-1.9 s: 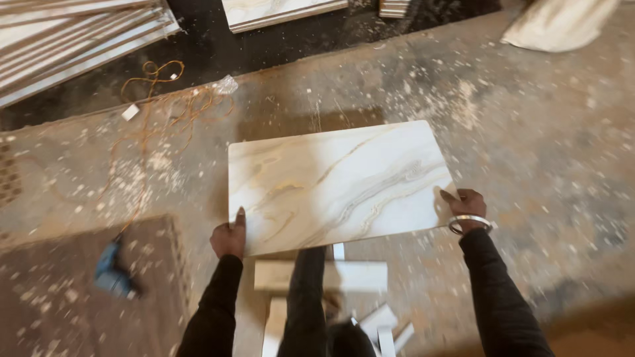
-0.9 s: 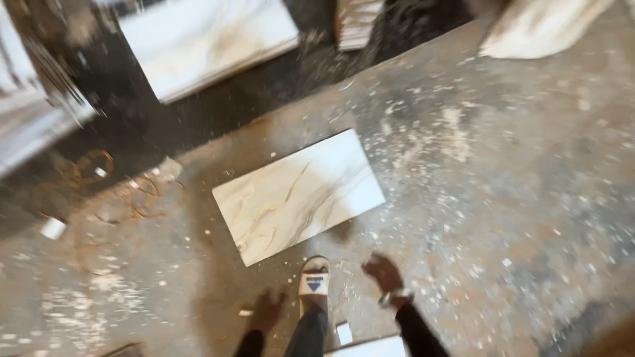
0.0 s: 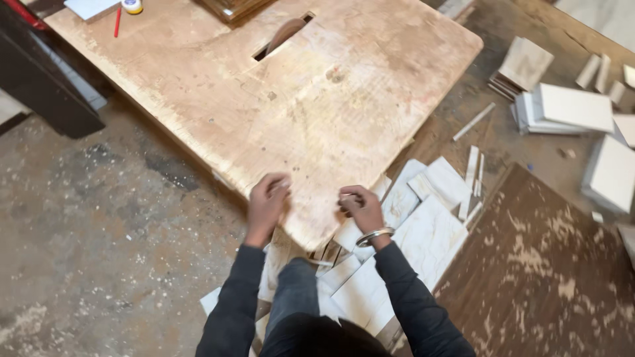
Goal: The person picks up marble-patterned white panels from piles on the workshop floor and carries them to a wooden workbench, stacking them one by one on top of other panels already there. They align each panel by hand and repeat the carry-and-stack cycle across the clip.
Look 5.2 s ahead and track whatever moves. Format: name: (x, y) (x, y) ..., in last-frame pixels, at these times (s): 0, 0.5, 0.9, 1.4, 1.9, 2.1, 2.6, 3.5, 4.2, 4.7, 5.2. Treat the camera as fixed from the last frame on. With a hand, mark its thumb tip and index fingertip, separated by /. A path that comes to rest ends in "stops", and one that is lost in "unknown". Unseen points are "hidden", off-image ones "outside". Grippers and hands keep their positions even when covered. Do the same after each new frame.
white marble-patterned panel: hidden outside outside outside outside outside (320, 80) (318, 142) (305, 137) (284, 139) (250, 134)
left hand: (287, 185)/(289, 181) (293, 59)/(292, 60) outside outside outside outside (292, 139)/(295, 156) (351, 207)/(325, 219) (368, 190)/(338, 212) (329, 208)/(287, 227) (262, 213)/(211, 222)
right hand: (341, 197)/(339, 191) (387, 81)/(385, 79) outside outside outside outside (381, 10)/(388, 16) (345, 87)/(331, 60) (328, 79)/(306, 53) (322, 86)/(305, 59) (311, 95)/(301, 72)

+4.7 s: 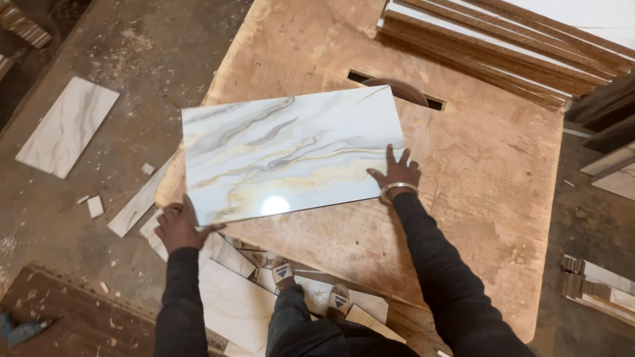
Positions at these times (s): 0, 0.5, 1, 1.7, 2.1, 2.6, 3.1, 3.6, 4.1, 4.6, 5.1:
white marble-patterned panel: (293, 154) (280, 115) (278, 118) (328, 191) (364, 204) (366, 206) (328, 187) (289, 148) (278, 113) (280, 106) (351, 161)
left hand: (226, 224)/(184, 189) (198, 162)/(169, 120) (200, 164)/(168, 135) (289, 296)/(270, 291) (353, 317)/(341, 323) (329, 307)/(335, 319) (244, 263)/(243, 268) (182, 186)/(178, 193) (175, 122)/(167, 126) (189, 117)/(175, 120) (262, 181)/(235, 162)
right hand: (363, 167)/(389, 137) (345, 160)/(371, 139) (346, 160)/(373, 138) (408, 166)/(414, 135) (428, 154)/(429, 121) (427, 155)/(430, 124) (404, 168)/(414, 138) (370, 173)/(392, 149) (350, 168)/(379, 150) (346, 168)/(380, 152) (412, 226)/(444, 216)

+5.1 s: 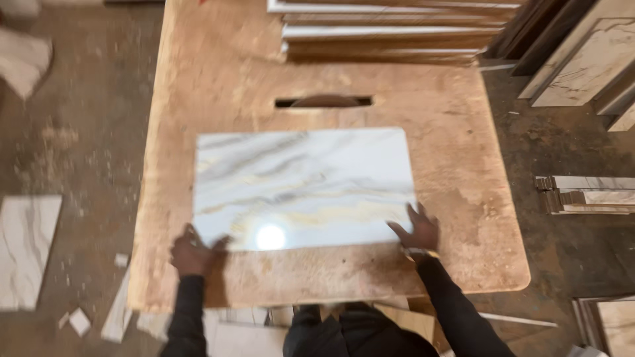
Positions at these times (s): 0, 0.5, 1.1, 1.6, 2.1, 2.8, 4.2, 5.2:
white marble-patterned panel: (303, 187) (395, 178) (387, 195) (338, 214) (319, 221) (377, 203) (366, 209) (306, 219)
left hand: (229, 236)/(196, 228) (307, 220)/(296, 183) (291, 207)/(293, 176) (261, 155)/(261, 147) (245, 147)/(260, 134) (282, 205)/(283, 172) (270, 195)/(274, 166) (231, 140)/(259, 125)
right hand: (385, 220)/(408, 199) (461, 232)/(497, 229) (444, 263)/(473, 268) (351, 331)/(368, 340) (324, 336)/(336, 342) (450, 277)/(458, 296) (414, 309)/(427, 316) (305, 335)/(301, 335)

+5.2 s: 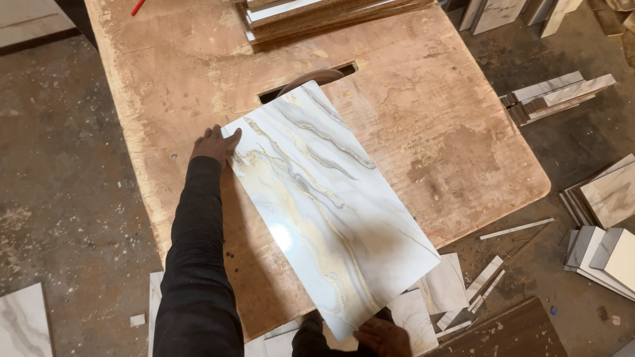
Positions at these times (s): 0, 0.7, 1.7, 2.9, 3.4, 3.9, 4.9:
white marble-patterned panel: (327, 203) (371, 183) (388, 122) (302, 213) (188, 290) (101, 323) (50, 346)
left hand: (220, 150)/(244, 125) (275, 203)/(268, 165) (345, 198)/(320, 173) (204, 304)/(170, 336) outside outside outside
right hand: (367, 313)/(362, 315) (464, 234)/(472, 255) (476, 112)/(502, 106) (385, 185)/(399, 182) (189, 228)/(206, 217) (23, 257)/(39, 240) outside

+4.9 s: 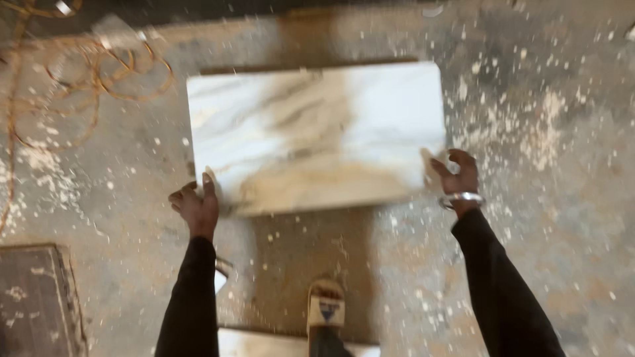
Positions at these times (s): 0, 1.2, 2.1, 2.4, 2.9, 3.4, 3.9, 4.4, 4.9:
white marble-patterned panel: (317, 137) (348, 135) stops

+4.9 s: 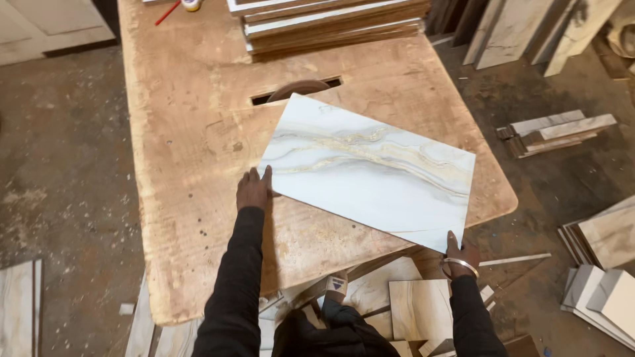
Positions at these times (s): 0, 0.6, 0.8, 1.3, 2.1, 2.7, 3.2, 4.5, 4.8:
white marble-patterned panel: (369, 171) (358, 172) (353, 176) (331, 191) (307, 204) (355, 176) (372, 146) (373, 149) (361, 173)
left hand: (282, 190)/(271, 158) (270, 191)/(260, 159) (263, 190)/(256, 160) (231, 173)/(239, 145) (216, 150)/(226, 130) (263, 195)/(253, 161) (296, 199)/(272, 173) (294, 198)/(267, 167) (269, 193)/(255, 155)
right hand: (446, 223)/(452, 232) (435, 240)/(438, 235) (429, 256)/(439, 240) (375, 299)/(392, 291) (336, 305)/(339, 313) (427, 243)/(440, 255) (452, 172)/(466, 178) (447, 200)/(466, 189) (427, 244)/(444, 234)

